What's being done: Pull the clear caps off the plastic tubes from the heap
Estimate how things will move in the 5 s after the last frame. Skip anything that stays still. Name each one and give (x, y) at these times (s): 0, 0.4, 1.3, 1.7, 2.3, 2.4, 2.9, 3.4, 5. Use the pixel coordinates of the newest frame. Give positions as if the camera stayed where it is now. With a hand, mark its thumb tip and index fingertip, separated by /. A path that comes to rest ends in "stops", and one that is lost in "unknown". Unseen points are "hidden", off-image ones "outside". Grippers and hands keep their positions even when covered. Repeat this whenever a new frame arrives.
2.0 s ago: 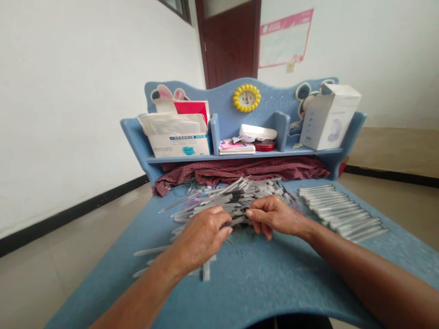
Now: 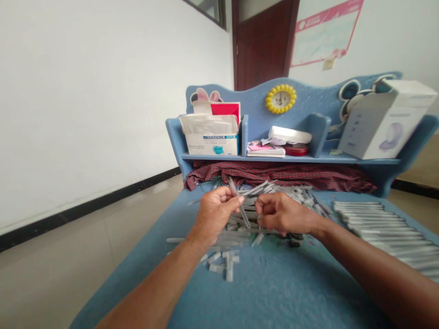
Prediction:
translucent pen tube: (239, 201) (231, 194) (227, 188) (228, 192) (231, 193) (231, 193) (231, 191) (246, 223) hidden
clear pen cap: (260, 222) (256, 203) (253, 197) (246, 205) (247, 205) (248, 204) (244, 204) (247, 244) hidden
left hand: (244, 198)/(241, 200) (233, 188)/(229, 191) (223, 184)/(219, 185) (228, 188)/(225, 188) (233, 189)/(231, 192) (234, 190)/(232, 193) (238, 187)/(236, 192) (255, 201)/(247, 208) (256, 224)/(252, 232)
right hand: (260, 224)/(262, 217) (260, 203)/(266, 200) (257, 198)/(254, 197) (249, 209)/(251, 211) (249, 209)/(252, 213) (249, 210)/(253, 214) (244, 212)/(254, 217) (251, 222)/(243, 224) unknown

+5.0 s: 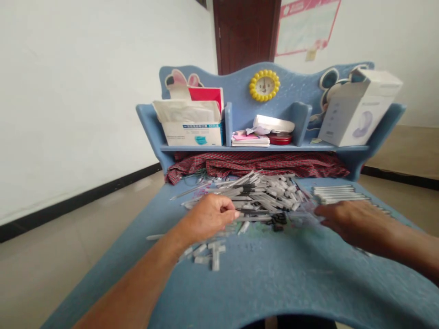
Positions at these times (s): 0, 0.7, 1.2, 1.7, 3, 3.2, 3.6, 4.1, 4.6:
translucent pen tube: hidden hidden hidden hidden (215, 226) (214, 226) (215, 210) (221, 207) (234, 214)
thin black ink refill: hidden hidden hidden hidden hidden hidden (259, 201) (254, 197) (250, 203)
left hand: (240, 215)/(236, 223) (215, 225)/(213, 230) (217, 229)/(219, 235) (225, 214)/(224, 218) (236, 205)/(234, 208) (235, 207)/(232, 210) (224, 206)/(225, 209) (227, 210)/(228, 212) (237, 217)/(238, 220)

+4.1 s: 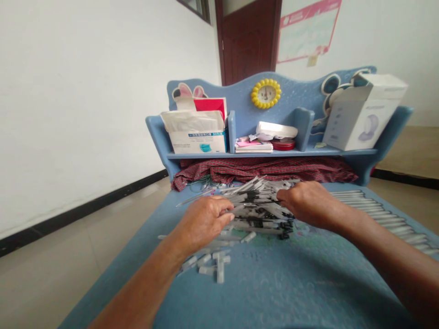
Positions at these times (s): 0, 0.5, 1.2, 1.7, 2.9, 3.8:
translucent pen tube: (226, 214) (238, 221) (231, 223) (232, 228) (257, 228) (259, 233)
small black end plug: hidden hidden hidden hidden (273, 217) (269, 226)
left hand: (232, 216)/(233, 219) (242, 224)/(243, 227) (243, 208)/(240, 208) (248, 215)/(244, 216) (259, 238)/(257, 241) (258, 243)/(258, 249)
right hand: (285, 199)/(286, 203) (282, 205)/(278, 211) (290, 230)/(288, 234) (289, 233)/(285, 239) (274, 229)/(273, 220) (269, 238)/(271, 228)

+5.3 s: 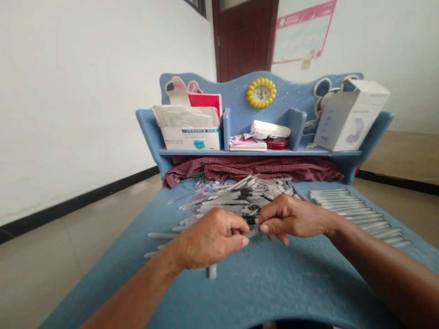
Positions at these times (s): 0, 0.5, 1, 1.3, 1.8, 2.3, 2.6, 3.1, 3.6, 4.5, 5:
translucent pen tube: (250, 234) (247, 226) (247, 224) (247, 224) (247, 225) (247, 221) (246, 216) (225, 213) (225, 208) (226, 207) (219, 201)
small black end plug: (259, 228) (256, 219) (255, 218) (256, 219) (256, 219) hidden hidden hidden hidden hidden hidden
left hand: (247, 243)/(246, 251) (246, 236)/(244, 241) (246, 234)/(245, 240) (246, 234)/(245, 239) (246, 234)/(243, 238) (245, 228)/(239, 231) (246, 224)/(239, 227) (238, 201)/(231, 208) (234, 194)/(228, 206) (232, 193)/(229, 203) (222, 186)/(221, 195)
right hand: (260, 233)/(274, 240) (258, 223)/(267, 227) (257, 225)/(264, 228) (257, 225)/(266, 231) (255, 224)/(270, 230) (252, 215)/(270, 226) (253, 208)/(270, 221) (265, 220)/(271, 224) (275, 222)/(273, 227) (250, 237)/(252, 239) (237, 235)/(241, 242)

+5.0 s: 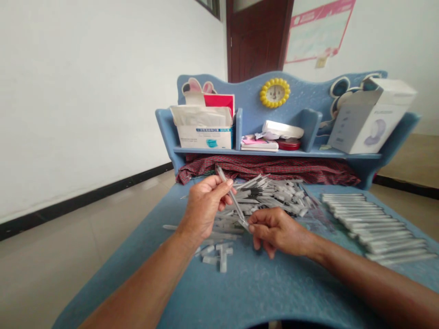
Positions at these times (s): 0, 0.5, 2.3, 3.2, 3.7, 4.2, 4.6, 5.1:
translucent pen tube: (232, 196) (235, 198) (256, 211) (377, 236) hidden hidden hidden hidden
right hand: (247, 231)/(251, 237) (247, 222)/(249, 227) (263, 221)/(257, 216) (387, 225)/(378, 230) (344, 227)/(342, 234) (271, 218)/(272, 219) (268, 216)/(269, 218) (276, 208)/(277, 211)

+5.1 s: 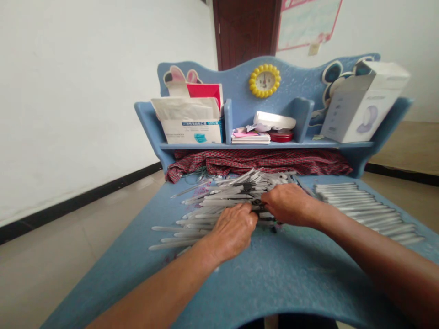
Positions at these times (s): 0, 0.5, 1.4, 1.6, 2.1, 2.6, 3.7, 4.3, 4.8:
translucent pen tube: (252, 215) (253, 210) (251, 209) (252, 211) (252, 210) (238, 207) (255, 205) stops
thin black ink refill: hidden (282, 199) (286, 202) (281, 204) (260, 203) hidden hidden hidden hidden
left hand: (251, 222)/(250, 229) (248, 216)/(250, 216) (245, 214)/(247, 217) (245, 217)/(247, 218) (249, 215)/(255, 214) (247, 206)/(247, 203) (254, 217)/(254, 219) (255, 219)/(256, 220) (256, 220)/(256, 221)
right hand: (268, 203)/(269, 206) (303, 198)/(307, 204) (323, 198)/(318, 206) (319, 196)/(314, 204) (286, 195)/(284, 204) (274, 225)/(279, 228) (272, 187)/(268, 188) stops

